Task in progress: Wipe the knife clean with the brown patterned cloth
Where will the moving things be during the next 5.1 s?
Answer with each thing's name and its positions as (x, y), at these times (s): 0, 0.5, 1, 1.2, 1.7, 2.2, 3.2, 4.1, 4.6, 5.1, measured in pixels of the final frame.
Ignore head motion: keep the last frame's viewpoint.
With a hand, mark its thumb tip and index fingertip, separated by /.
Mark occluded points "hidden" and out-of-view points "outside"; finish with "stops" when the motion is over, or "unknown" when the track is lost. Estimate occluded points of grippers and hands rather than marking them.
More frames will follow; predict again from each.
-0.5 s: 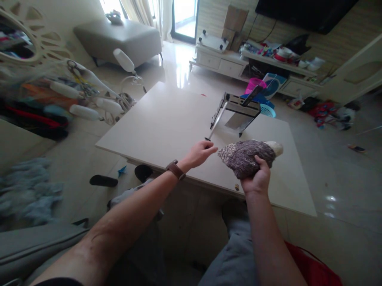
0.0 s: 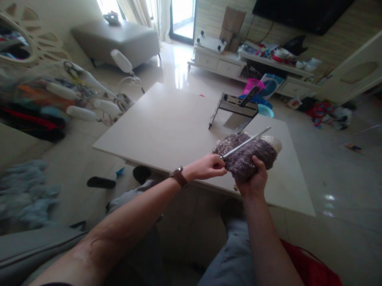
brown patterned cloth: (246, 154) (244, 156) (244, 153) (244, 154) (242, 151) (249, 152) (247, 155) (256, 155) (250, 155) (260, 156)
long knife with black handle: (240, 146) (239, 146) (242, 145) (244, 144) (251, 144) (253, 147) (255, 149) (250, 153) (256, 151) (246, 155)
left hand: (228, 173)/(214, 173) (228, 174)/(215, 173) (224, 175)/(214, 172) (225, 175)/(212, 171) (225, 175)/(213, 176) (226, 168)/(222, 165) (226, 169)/(223, 172) (222, 165)/(217, 166) (222, 166)/(220, 167) (219, 166)/(217, 167)
right hand: (253, 156)/(250, 149) (252, 158)/(249, 149) (253, 157)/(245, 149) (252, 163)/(250, 150) (234, 159)/(239, 155) (240, 155)/(248, 152) (235, 158)/(241, 155) (245, 156)/(249, 153) (238, 156)/(246, 153) (249, 156)/(255, 153)

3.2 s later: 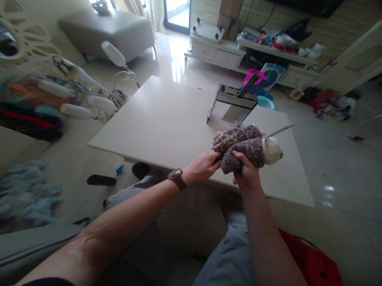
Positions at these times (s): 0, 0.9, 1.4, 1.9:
brown patterned cloth: (245, 147) (254, 147) (249, 147) (259, 148)
long knife with black handle: (254, 141) (248, 146) (254, 143) (244, 148)
left hand: (223, 163)/(221, 166) (219, 158)/(215, 160) (220, 160)/(217, 161) (216, 160)/(214, 161)
right hand: (233, 150)/(239, 148) (242, 149)/(247, 146) (236, 149)/(244, 145) (247, 148)/(253, 146)

